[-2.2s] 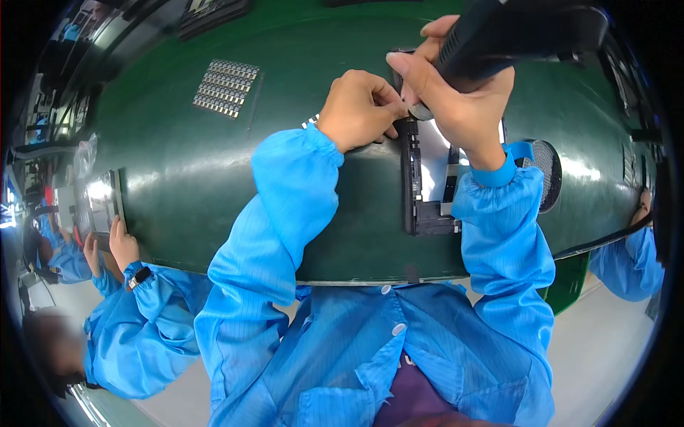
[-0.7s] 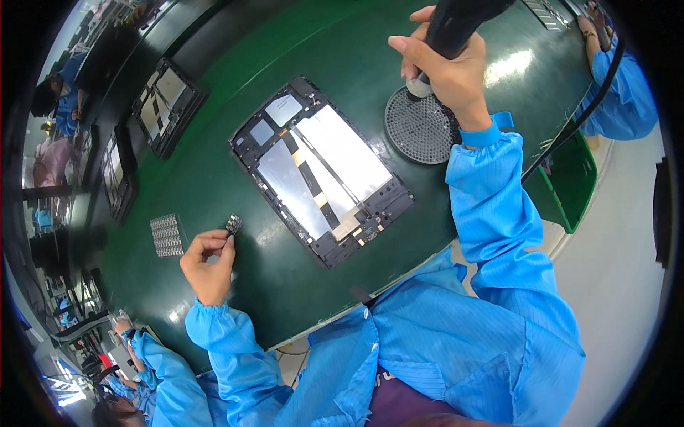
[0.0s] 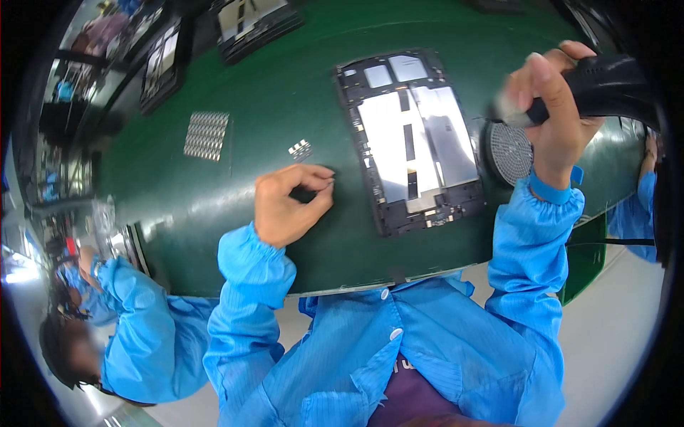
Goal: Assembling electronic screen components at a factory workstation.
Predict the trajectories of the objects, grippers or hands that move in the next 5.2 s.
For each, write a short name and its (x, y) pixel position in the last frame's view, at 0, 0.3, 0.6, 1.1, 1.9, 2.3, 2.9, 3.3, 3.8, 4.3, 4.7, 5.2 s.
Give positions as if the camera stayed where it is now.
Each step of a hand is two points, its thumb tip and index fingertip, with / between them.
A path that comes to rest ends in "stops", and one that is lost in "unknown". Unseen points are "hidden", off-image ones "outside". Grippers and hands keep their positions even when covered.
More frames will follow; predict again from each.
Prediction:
black electric screwdriver: (593, 91) (379, 11) (348, 9) (363, 18) (543, 82) (521, 93) (509, 88) (508, 75) (613, 103) (586, 82) (585, 76) (583, 92)
black tablet screen assembly: (409, 142) (409, 142) (409, 142) (409, 142) (408, 137) outside outside stops
black tablet screen assembly: (166, 64) (166, 64) (166, 64) (166, 64) (166, 64) (166, 64) (198, 40) (182, 55) (379, 135) (405, 139) (419, 139) (417, 149)
left hand: (329, 183)/(324, 178) (290, 147)/(289, 140) (285, 142)/(286, 134) (279, 147)/(283, 137) (407, 229)/(413, 204) (324, 32)/(319, 22) (190, 71)/(187, 59) (137, 95)/(130, 81) (381, 225)/(380, 171) (387, 136)/(386, 110) (410, 146)/(413, 137) (361, 147)/(356, 143)
right hand: (543, 68)/(556, 32) (307, 54)/(326, 22) (306, 65)/(321, 29) (302, 67)/(312, 37) (487, 62)/(508, 35) (435, 99)/(459, 73) (434, 102)/(455, 73) (441, 92)/(465, 95) (575, 78)/(591, 72) (553, 66)/(565, 60) (539, 62)/(552, 56) (542, 70)/(552, 44)

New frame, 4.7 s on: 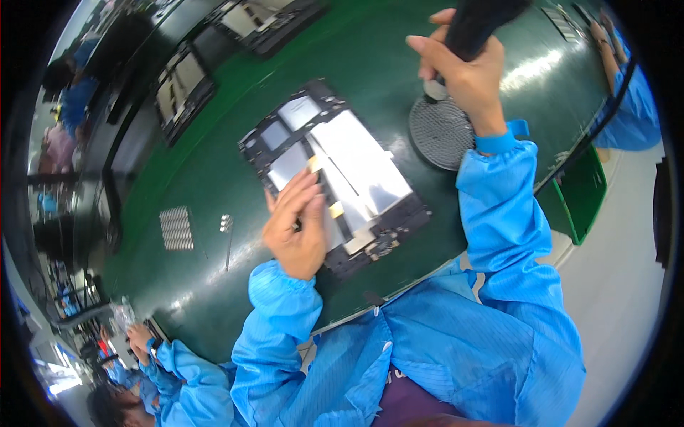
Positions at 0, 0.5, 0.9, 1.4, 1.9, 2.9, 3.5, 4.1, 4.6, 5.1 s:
black electric screwdriver: (479, 23) (448, 63) (254, 125) (215, 145) (212, 149) (487, 44) (476, 44) (462, 42) (216, 124) (195, 126)
thin strip of small metal brackets: (226, 224) (226, 224) (226, 224) (226, 224) (226, 224) (247, 223) (242, 225) stops
left hand: (317, 196)/(317, 187) (280, 211)/(277, 207) (280, 186)/(276, 184) (280, 187)/(277, 185) (281, 186)/(281, 186) (243, 230)/(238, 230) (251, 247)/(247, 243) (261, 247)/(255, 247) (257, 223)/(260, 212) (252, 223)/(257, 211)
right hand: (414, 42)/(431, 22) (382, 71)/(390, 24) (216, 174)/(214, 116) (196, 195)/(192, 154) (192, 191)/(185, 157) (391, 62)/(404, 9) (416, 50)/(437, 30) (407, 51)/(427, 34) (189, 181)/(185, 132) (191, 185)/(184, 156)

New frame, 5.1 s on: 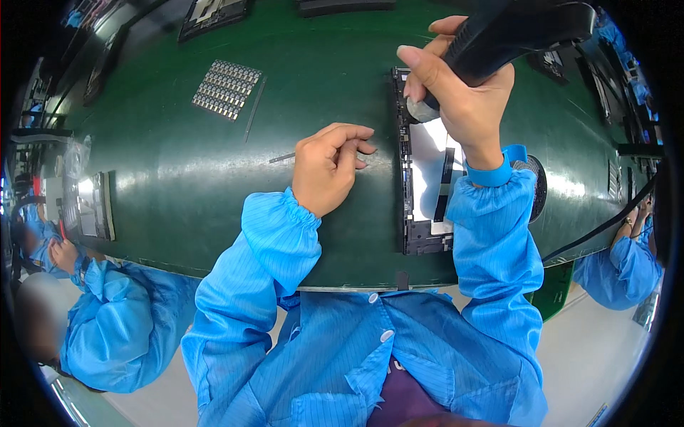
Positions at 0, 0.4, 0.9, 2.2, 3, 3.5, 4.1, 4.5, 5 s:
black electric screwdriver: (502, 41) (493, 45) (582, 118) (546, 139) (603, 179) (599, 170) (606, 185) (608, 134) (533, 42)
black tablet screen assembly: (214, 16) (214, 16) (214, 16) outside (428, 135) (456, 145) (440, 145) stops
left hand: (352, 139)/(368, 133) (352, 140)/(370, 134) (396, 208)/(407, 181) outside (430, 233)/(455, 182) (482, 223)/(500, 198) (398, 150)/(399, 139) (401, 113)/(399, 110) (408, 102)/(406, 101)
right hand: (405, 55)/(427, 29) (393, 66)/(416, 39) (542, 94)/(561, 71) (512, 149)/(534, 123) (582, 155)/(591, 155) (574, 149)/(584, 144) (584, 159)/(593, 150) (559, 112)/(574, 86) (447, 42)/(466, 16)

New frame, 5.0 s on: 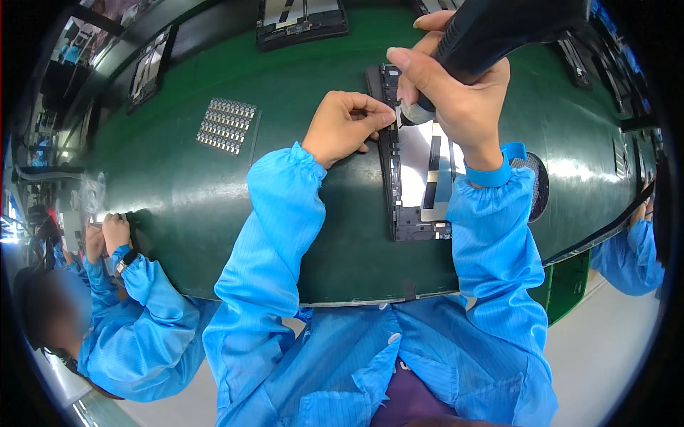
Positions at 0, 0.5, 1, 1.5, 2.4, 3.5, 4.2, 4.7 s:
black electric screwdriver: (492, 34) (472, 31) (467, 35) (449, 34) (424, 47) (595, 156) (586, 145) (603, 147)
left hand: (388, 117)/(387, 116) (392, 119)/(386, 119) (388, 118)/(382, 115) (355, 99)/(354, 100) (333, 171)/(324, 161) (350, 197)/(353, 189) (353, 193)/(349, 191) (383, 177)/(384, 169)
right hand: (400, 58)/(416, 25) (383, 63)/(399, 30) (385, 59)/(398, 31) (366, 72)/(380, 48) (439, 75)/(378, 52) (612, 198)/(605, 158) (606, 161)/(572, 115) (635, 197)/(594, 95)

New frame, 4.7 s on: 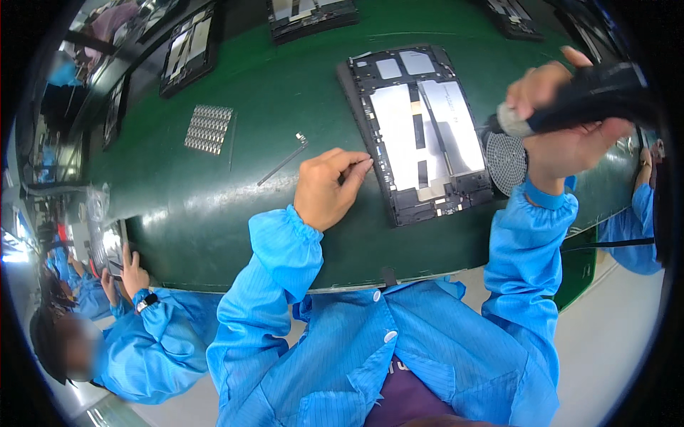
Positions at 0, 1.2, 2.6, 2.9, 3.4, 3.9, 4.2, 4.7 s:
black electric screwdriver: (582, 98) (378, 14) hidden hidden (613, 106) (583, 114) (581, 108) (577, 99)
black tablet screen assembly: (190, 48) (190, 48) (246, 15) (233, 6) (343, 94) (422, 154) (439, 145) (446, 150)
left hand: (362, 163)/(362, 156) (326, 148)/(339, 137) (227, 64)/(231, 43) (192, 51)/(190, 33) (243, 139)/(235, 117) (395, 234)/(380, 165) (407, 198)/(419, 179) (434, 217)/(446, 210)
right hand: (629, 151)/(560, 44) (416, 15)/(341, 21) unknown

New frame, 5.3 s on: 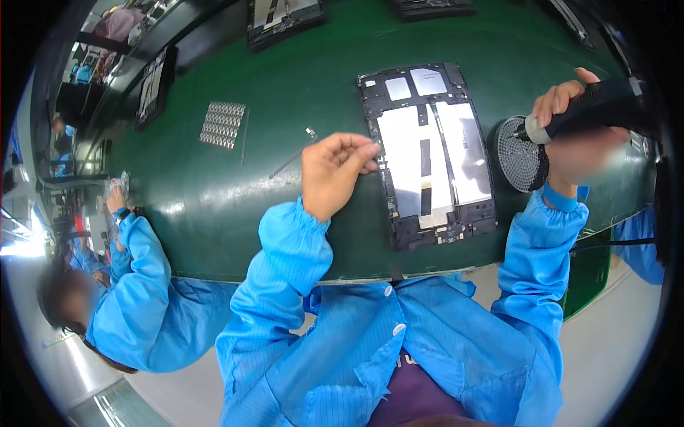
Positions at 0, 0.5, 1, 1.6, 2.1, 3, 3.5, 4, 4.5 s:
black electric screwdriver: (593, 110) (515, 62) (401, 39) (399, 50) (571, 68) (585, 96) (591, 91) (518, 50) (386, 31)
thin strip of small metal brackets: (311, 133) (311, 133) (311, 133) (311, 133) (325, 138) (314, 153) hidden hidden hidden
left hand: (370, 147)/(368, 143) (380, 129)/(375, 125) (377, 129)/(374, 129) (316, 114)/(314, 112) (331, 146)/(319, 133) (310, 154)/(309, 147) (329, 171)/(328, 167) (347, 175)/(348, 170) (342, 168)/(343, 160)
right hand: (627, 143)/(567, 60) (599, 120)/(440, 12) (447, 43)/(351, 35) (421, 90)/(343, 59) (625, 135)/(503, 8) (610, 114)/(566, 67) (606, 107)/(564, 61) (596, 83)/outside (451, 24)/(350, 21)

